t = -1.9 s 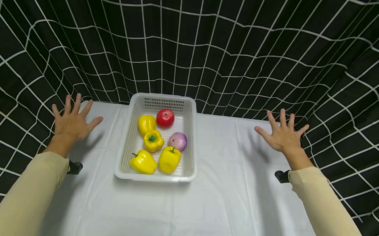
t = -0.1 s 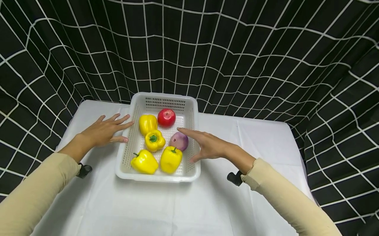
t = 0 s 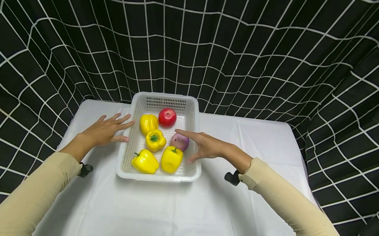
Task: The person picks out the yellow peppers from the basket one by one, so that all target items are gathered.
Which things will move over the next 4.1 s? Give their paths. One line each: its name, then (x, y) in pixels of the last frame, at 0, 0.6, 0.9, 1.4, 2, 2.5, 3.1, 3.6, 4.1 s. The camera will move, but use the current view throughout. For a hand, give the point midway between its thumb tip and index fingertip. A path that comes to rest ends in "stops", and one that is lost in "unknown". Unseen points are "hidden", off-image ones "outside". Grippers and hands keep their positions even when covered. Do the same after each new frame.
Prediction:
yellow bell pepper: (172, 160) (172, 160) (170, 161) (172, 160) (168, 161) (175, 148) (189, 127) (207, 121) (231, 127)
right hand: (191, 144) (181, 146) (180, 149) (180, 152) (178, 154) (184, 143) (198, 124) (215, 119) (237, 125)

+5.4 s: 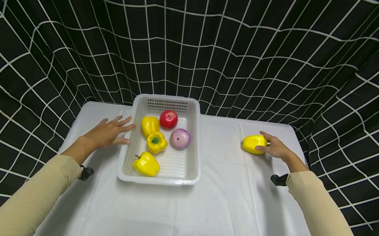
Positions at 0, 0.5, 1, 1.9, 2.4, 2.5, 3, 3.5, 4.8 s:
yellow bell pepper: (157, 142) (157, 142) (157, 142) (157, 142) (155, 144) (155, 144) (156, 144) (173, 132) (228, 133)
right hand: (259, 137) (244, 122) (205, 123) (169, 139) (168, 139) (167, 139) (169, 140) (184, 129) (235, 130)

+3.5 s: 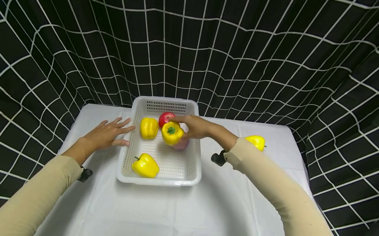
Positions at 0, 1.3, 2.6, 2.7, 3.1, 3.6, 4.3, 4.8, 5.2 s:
yellow bell pepper: (172, 133) (226, 134) (224, 137) stops
yellow bell pepper: (146, 166) (146, 166) (146, 166) (146, 166) (146, 166) (146, 166) (145, 166) (152, 162) (169, 156)
right hand: (183, 130) (233, 131) (211, 128) (204, 131) (183, 143) (162, 155) (157, 159) (163, 155) (180, 150)

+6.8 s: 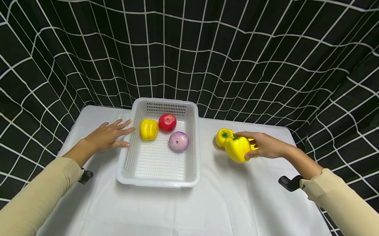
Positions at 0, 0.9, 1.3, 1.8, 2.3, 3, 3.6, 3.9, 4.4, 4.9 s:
yellow bell pepper: (237, 149) (250, 164) (250, 167) (251, 167) (246, 166) stops
right hand: (243, 144) (254, 157) (253, 159) (254, 159) (251, 149) (228, 124) (199, 120) (186, 120) (173, 123) (164, 127)

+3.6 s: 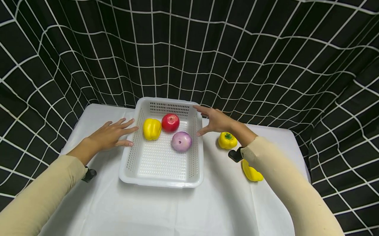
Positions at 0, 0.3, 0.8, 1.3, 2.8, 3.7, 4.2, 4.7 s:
yellow bell pepper: (152, 129) (152, 129) (152, 129) (152, 129) (151, 128) (153, 130) (162, 134) (183, 137)
right hand: (202, 121) (190, 120) (176, 123) (167, 127) (164, 126) (165, 127) (174, 132) (193, 135)

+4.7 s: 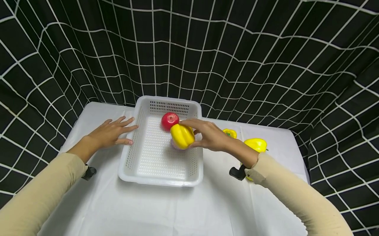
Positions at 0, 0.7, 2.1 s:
yellow bell pepper: (182, 136) (222, 142) (223, 158)
right hand: (193, 134) (229, 140) (231, 154)

